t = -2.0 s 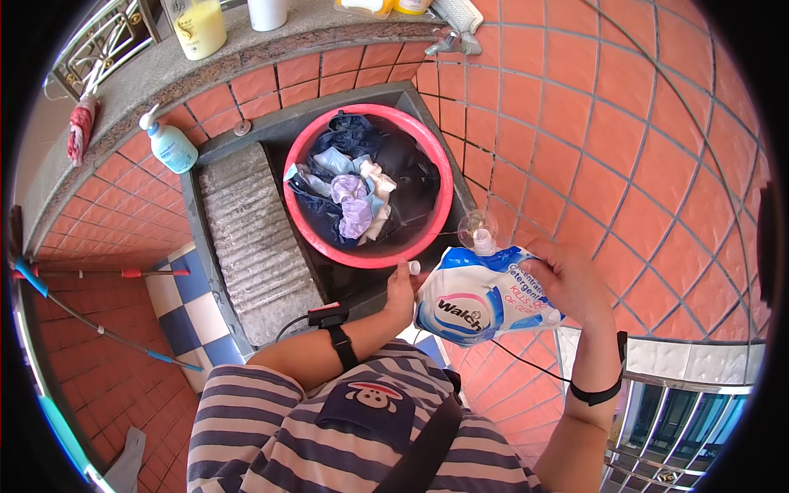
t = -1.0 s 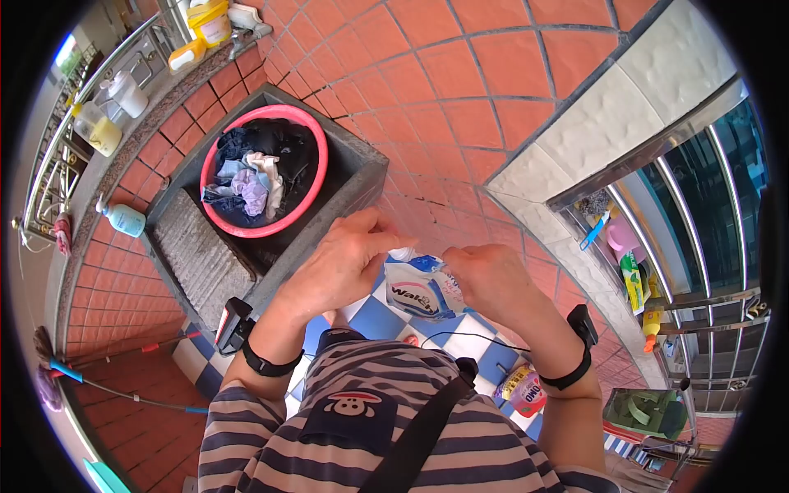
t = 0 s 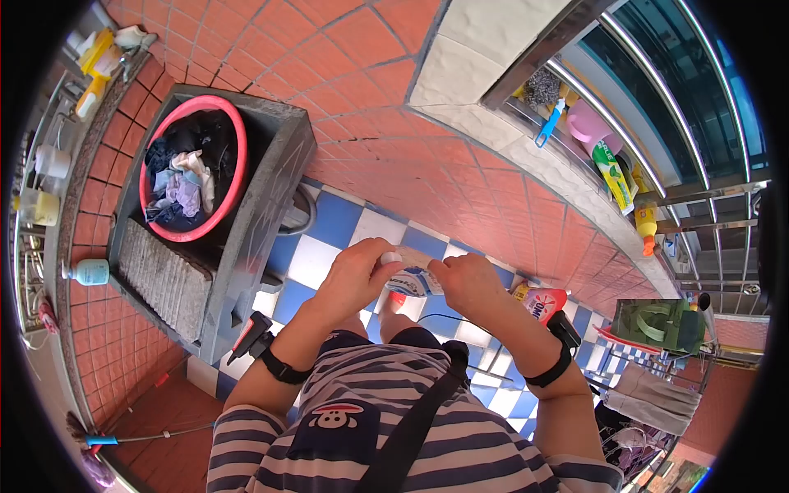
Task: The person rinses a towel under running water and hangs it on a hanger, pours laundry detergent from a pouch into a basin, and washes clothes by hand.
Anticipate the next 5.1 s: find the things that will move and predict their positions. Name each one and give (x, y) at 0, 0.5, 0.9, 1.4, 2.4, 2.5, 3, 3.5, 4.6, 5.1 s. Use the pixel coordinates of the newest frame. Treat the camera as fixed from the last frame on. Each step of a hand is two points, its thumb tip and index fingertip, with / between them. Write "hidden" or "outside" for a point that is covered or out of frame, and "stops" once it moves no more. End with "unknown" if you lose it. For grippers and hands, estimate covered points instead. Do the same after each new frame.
white and blue Walch detergent pouch: (412, 277) (427, 264) (461, 255) (465, 257) hidden hidden hidden hidden hidden hidden
lavender underwear: (184, 191) (184, 191) (184, 191) (184, 191) (184, 191) (184, 191) (175, 189) (194, 184) (154, 187) (170, 192)
left hand: (394, 269)/(393, 250) (363, 284)/(360, 265) (340, 292)/(337, 280) (331, 290)/(322, 276) (186, 270)/(173, 262) (177, 265)/(165, 259) (188, 197)/(174, 187) (197, 192)/(190, 186) (149, 195)/(157, 178) (163, 182)/(173, 173)
right hand: (443, 280)/(442, 271) (458, 276)/(455, 270) (476, 269)/(477, 268) (453, 279)/(457, 279) (186, 183)/(182, 179) (187, 165)/(186, 160) (192, 187)/(177, 175) (200, 184)/(195, 178) (131, 215)/(128, 208) (158, 161)/(172, 165)

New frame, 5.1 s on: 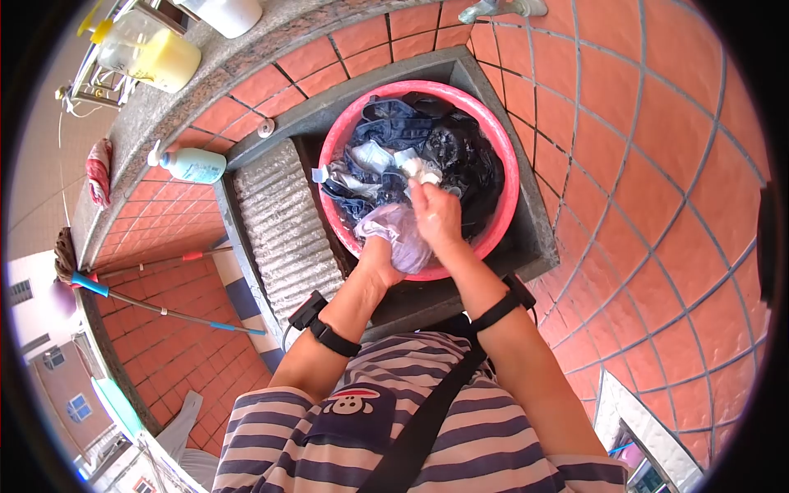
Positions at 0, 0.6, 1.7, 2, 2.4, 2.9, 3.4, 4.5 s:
lavender underwear: (397, 234) (399, 190) (387, 182) (391, 193) (391, 186) (373, 126) (409, 147) (404, 166)
left hand: (395, 206)/(415, 209) (380, 202)/(374, 176) (362, 167)/(379, 171) (378, 167)/(399, 167) (378, 156)/(396, 154) (351, 139)/(355, 138) (398, 147)/(385, 150) (388, 132)/(401, 138)
right hand: (411, 181)/(421, 201) (415, 178)/(416, 157) (375, 160)/(383, 156) (375, 163)/(385, 172) (384, 138)/(394, 151) (372, 79)/(385, 74) (418, 129)/(424, 122) (399, 126)/(413, 135)

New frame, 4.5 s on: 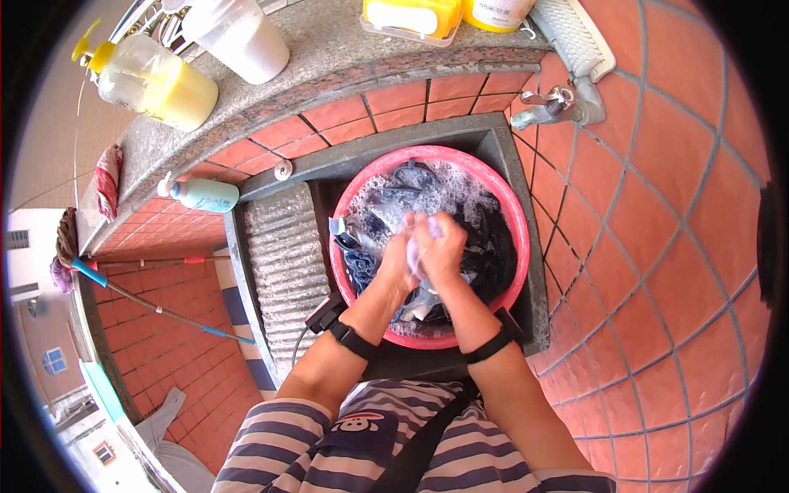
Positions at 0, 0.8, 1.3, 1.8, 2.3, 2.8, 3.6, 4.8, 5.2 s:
lavender underwear: (418, 250) (456, 275) (457, 256) (425, 286) (437, 292) (439, 269) (452, 260) (415, 281) (391, 278)
left hand: (408, 210)/(420, 219) (455, 270)/(451, 275) (452, 253)/(463, 254) (431, 262)/(443, 275) (431, 265)/(444, 283) (373, 258)/(373, 250) (306, 264)/(306, 224) (356, 314)/(376, 289) (319, 317)/(330, 287)
right hand: (421, 215)/(433, 225) (470, 246)/(475, 235) (460, 248)/(471, 244) (412, 303)/(425, 296) (454, 269)/(458, 281) (519, 275)/(517, 270) (555, 257)/(528, 258) (467, 282)/(463, 275) (392, 310)/(403, 304)

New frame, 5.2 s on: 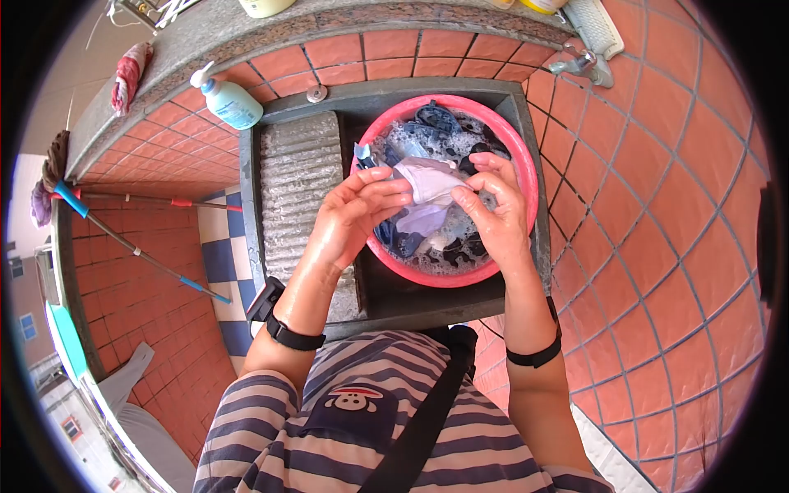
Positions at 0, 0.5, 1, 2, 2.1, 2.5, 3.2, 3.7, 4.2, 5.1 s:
lavender underwear: (427, 191) (389, 202) stops
left hand: (376, 192)/(387, 169) (267, 232)/(237, 224) stops
right hand: (454, 189)/(463, 187) (305, 171)/(311, 147) (303, 177)/(308, 145) (308, 260)/(313, 219) (294, 204)/(302, 166) (302, 219)/(305, 181) (308, 258)/(310, 217) (310, 262)/(311, 224) (297, 227)/(303, 189) (290, 207)/(299, 173)

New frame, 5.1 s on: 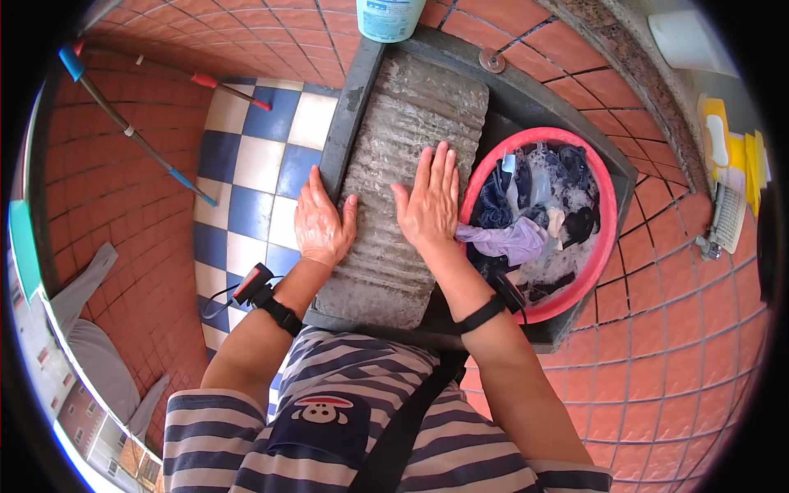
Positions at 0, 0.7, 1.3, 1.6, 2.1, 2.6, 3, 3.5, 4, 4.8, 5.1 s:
lavender underwear: (510, 240) (562, 260) (519, 253) (535, 264) (571, 290) (572, 311) (596, 297) (551, 260) hidden hidden hidden
light blue bra: (538, 181) (538, 181) (538, 181) (538, 181) (538, 181) (538, 181) (538, 181) (538, 181) (538, 181) (531, 252) (584, 283)
left hand: (352, 194)/(313, 163) (383, 203)/(353, 173) (520, 275)/(533, 241) (510, 261)/(506, 246) (588, 251)/(582, 265) (609, 305)/(610, 313) (597, 310)/(590, 316) (533, 276)/(522, 265) unknown
right hand: (397, 181)/(432, 146) (593, 269)/(597, 271) (541, 240)/(541, 238) (535, 230)/(533, 231) (591, 329)/(590, 320) (599, 279)/(581, 258) (626, 283)/(612, 254) (580, 218)/(569, 248) (609, 242)/(600, 237) (561, 270)/(554, 277) (633, 311)/(624, 296)

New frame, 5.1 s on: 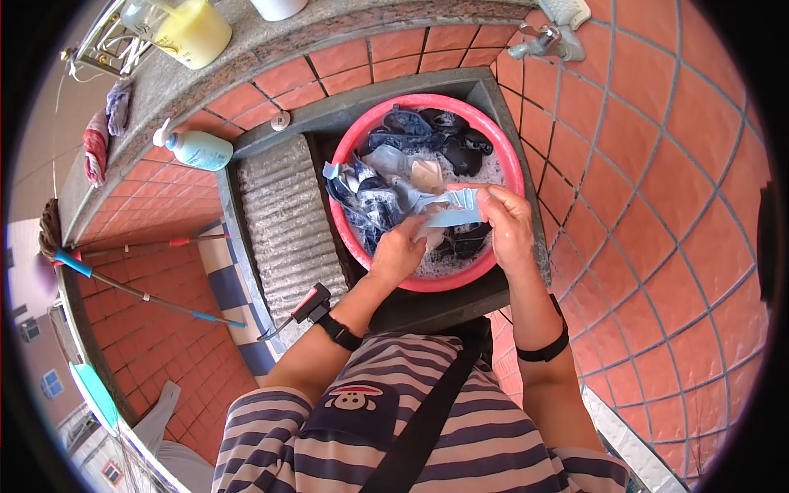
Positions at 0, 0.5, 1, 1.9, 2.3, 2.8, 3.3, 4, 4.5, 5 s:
light blue bra: (441, 207) (468, 147) (498, 181) (418, 201) (444, 196) (414, 198) (426, 207) (434, 208) (432, 189) (395, 210)
left hand: (420, 240)/(422, 222) (433, 194)/(406, 149) (428, 149)/(427, 151) (397, 128)/(482, 132) (384, 167)/(372, 155) (418, 184)/(436, 188) (435, 186)/(433, 194) (431, 212)/(428, 153) (399, 176)/(424, 202) (395, 185)/(419, 183)
right hand: (482, 189)/(460, 186) (635, 153)/(618, 191) (628, 151)/(615, 183) (495, 141)/(434, 155) (519, 145)/(502, 155) (437, 214)/(440, 191) (457, 185)/(462, 189) (462, 166)/(433, 179) (442, 179)/(450, 171) (377, 236)/(399, 222)

